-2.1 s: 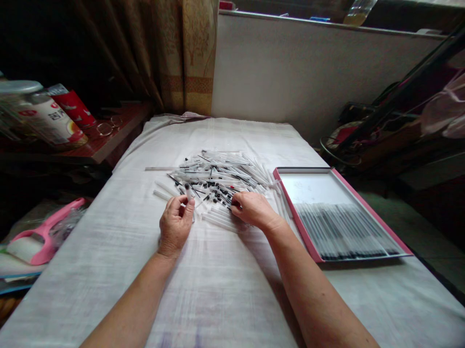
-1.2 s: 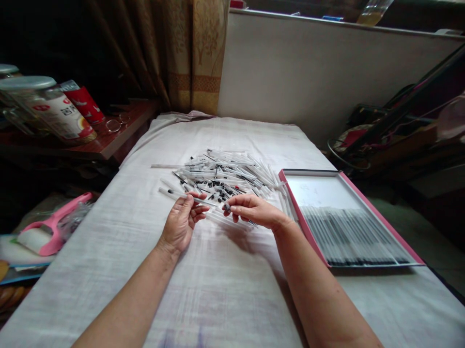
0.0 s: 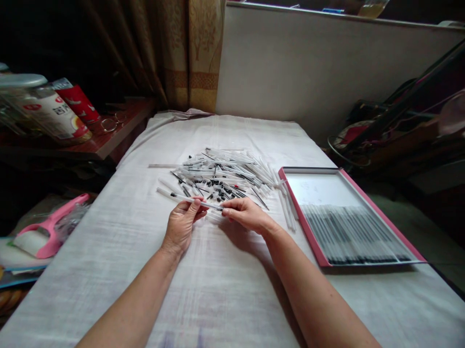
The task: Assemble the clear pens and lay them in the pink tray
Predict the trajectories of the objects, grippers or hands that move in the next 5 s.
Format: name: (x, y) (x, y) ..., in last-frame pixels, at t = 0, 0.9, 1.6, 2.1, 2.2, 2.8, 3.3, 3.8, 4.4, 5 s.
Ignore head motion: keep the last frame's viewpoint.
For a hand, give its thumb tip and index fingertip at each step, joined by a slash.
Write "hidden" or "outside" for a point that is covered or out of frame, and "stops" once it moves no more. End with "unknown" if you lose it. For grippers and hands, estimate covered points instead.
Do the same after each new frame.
clear pen: (198, 202) (190, 198) (195, 195) (294, 199) (330, 203) (329, 217) hidden hidden hidden hidden
small black pen cap: (223, 209) (214, 201) (219, 198) hidden hidden hidden hidden hidden hidden hidden
left hand: (202, 200)/(201, 200) (192, 194)/(193, 198) (194, 193)/(193, 192) (210, 203)/(207, 197) (210, 204)/(207, 199) (210, 203)/(207, 200) (206, 201)/(206, 200) (204, 200)/(207, 200) (207, 200)/(209, 201) (204, 197)/(205, 199)
right hand: (220, 215)/(215, 215) (211, 201)/(210, 202) (216, 198)/(215, 196) (324, 172)/(314, 181) (351, 169)/(346, 182) (319, 196)/(318, 203) (322, 174)/(295, 177) (273, 180)/(272, 199) (262, 200)/(260, 202) (249, 182)/(246, 178)

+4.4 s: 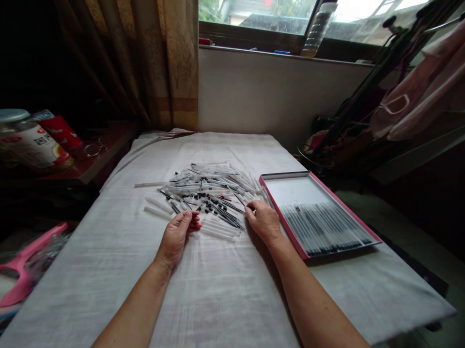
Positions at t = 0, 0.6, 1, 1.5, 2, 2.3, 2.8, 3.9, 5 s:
thin black ink refill: hidden (198, 234) (190, 236) hidden hidden hidden hidden (250, 200) (220, 219)
clear pen: hidden hidden (241, 188) (231, 204) (235, 205) (239, 210) (212, 216) (212, 219) (212, 224)
left hand: (194, 213)/(197, 214) (191, 210)/(193, 212) (192, 211)/(196, 211) (199, 217)/(202, 214) (199, 223)/(204, 217) (196, 218)/(198, 215) (211, 230)/(214, 229) (203, 230)/(207, 217) (208, 231)/(213, 222)
right hand: (246, 207)/(245, 209) (233, 192)/(230, 188) (237, 188)/(236, 187) (249, 200)/(247, 197) (250, 198)/(251, 199) (256, 193)/(255, 196) (228, 208)/(226, 205) (275, 188)/(272, 189) (231, 209)/(226, 206)

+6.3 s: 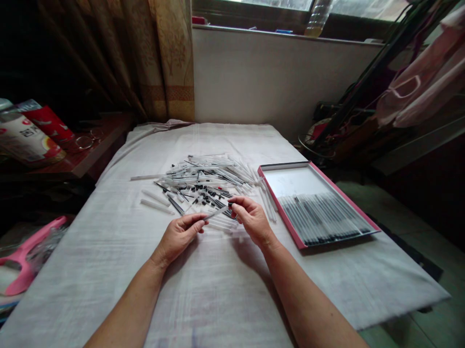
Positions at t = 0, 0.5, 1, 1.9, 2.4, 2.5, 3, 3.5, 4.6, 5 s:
small black pen cap: (230, 204) (231, 208) (233, 205) (230, 208) (231, 208) (230, 208) (231, 211) (231, 213) (230, 213) hidden
right hand: (232, 206)/(228, 203) (232, 209)/(228, 206) (233, 209)/(233, 205) (230, 210)/(230, 206) (231, 210)/(229, 207) (231, 211)/(229, 208) (231, 212)/(235, 224) (232, 213)/(230, 216) (232, 213)/(231, 219) (231, 213)/(235, 226)

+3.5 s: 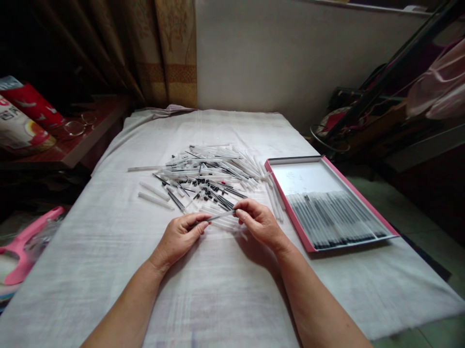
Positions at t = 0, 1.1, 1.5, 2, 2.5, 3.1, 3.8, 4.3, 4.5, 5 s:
clear pen: (221, 216) (221, 215) (221, 218) (221, 218) (224, 215) (223, 215) (243, 197) (238, 204) (231, 210) (227, 217)
clear pen cap: hidden hidden hidden hidden hidden hidden hidden (215, 201) (208, 206) (213, 214)
left hand: (208, 224)/(212, 219) (207, 224)/(212, 218) (208, 225)/(213, 219) (208, 225)/(212, 219) (209, 223)/(212, 217) (210, 223)/(212, 217) (213, 206)/(215, 203) (213, 206)/(216, 203) (205, 212)/(210, 207) (209, 217)/(215, 213)
right hand: (236, 211)/(234, 214) (236, 211)/(234, 217) (235, 211)/(239, 225) (236, 210)/(241, 226) (241, 205)/(240, 216) (236, 208)/(236, 217) (255, 208)/(247, 202) (252, 212)/(245, 207) (249, 216)/(242, 215) (243, 220)/(237, 220)

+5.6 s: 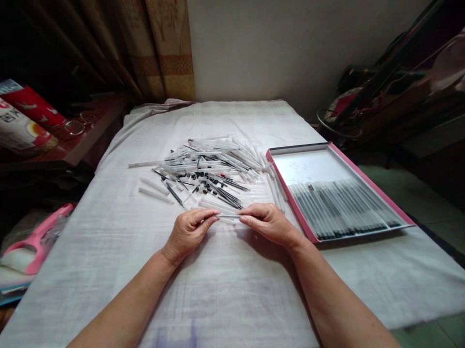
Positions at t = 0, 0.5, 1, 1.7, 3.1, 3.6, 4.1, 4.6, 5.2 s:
clear pen: (228, 216) (226, 216) (225, 211) (325, 178) hidden hidden hidden hidden hidden
clear pen: hidden hidden hidden (275, 192) (267, 190) (262, 193) (215, 210) (205, 202) (207, 201)
left hand: (216, 219)/(221, 215) (214, 217)/(219, 214) (214, 212)/(218, 209) (215, 211)/(215, 199) (190, 197)/(194, 194) (195, 200)/(200, 197) (213, 217)/(217, 208) (203, 209)/(205, 201) (204, 208)/(205, 201)
right hand: (240, 219)/(234, 220) (237, 218)/(231, 221) (235, 215)/(230, 220) (330, 187)/(328, 182) (269, 196)/(269, 195) (274, 204)/(272, 199) (229, 214)/(219, 211) (245, 190)/(244, 188) (254, 191)/(251, 194)

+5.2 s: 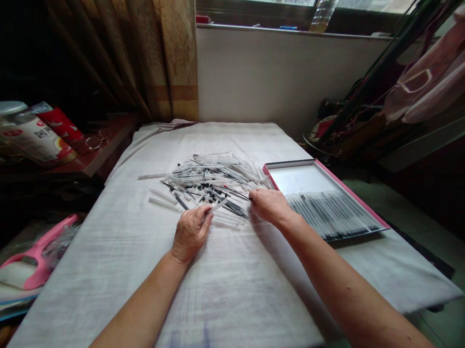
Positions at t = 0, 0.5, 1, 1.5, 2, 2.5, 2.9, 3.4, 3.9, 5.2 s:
clear pen: (214, 209) (216, 207) (211, 207) (195, 200) (198, 199) (204, 202) (217, 206) (220, 208) (220, 209) (222, 212)
thin black ink refill: (239, 194) (240, 188) (227, 189) hidden hidden hidden hidden hidden hidden hidden
small black pen cap: hidden hidden hidden hidden (212, 194) (219, 194) (233, 202) (233, 204) (231, 206) hidden
left hand: (211, 215)/(212, 209) (212, 215)/(212, 210) (210, 214)/(212, 209) (195, 207)/(195, 203) (195, 205)/(195, 202) (200, 207)/(202, 202) (209, 213)/(212, 206) (211, 214)/(214, 208) (212, 215)/(216, 209) (213, 217)/(216, 212)
right hand: (255, 200)/(252, 203) (229, 195)/(232, 195) (221, 198)/(219, 197) (225, 188)/(219, 187) (215, 195)/(212, 196) (220, 193)/(217, 193) (234, 206)/(231, 202) (233, 206)/(233, 204) (233, 207)/(231, 205) (234, 209)/(234, 216)

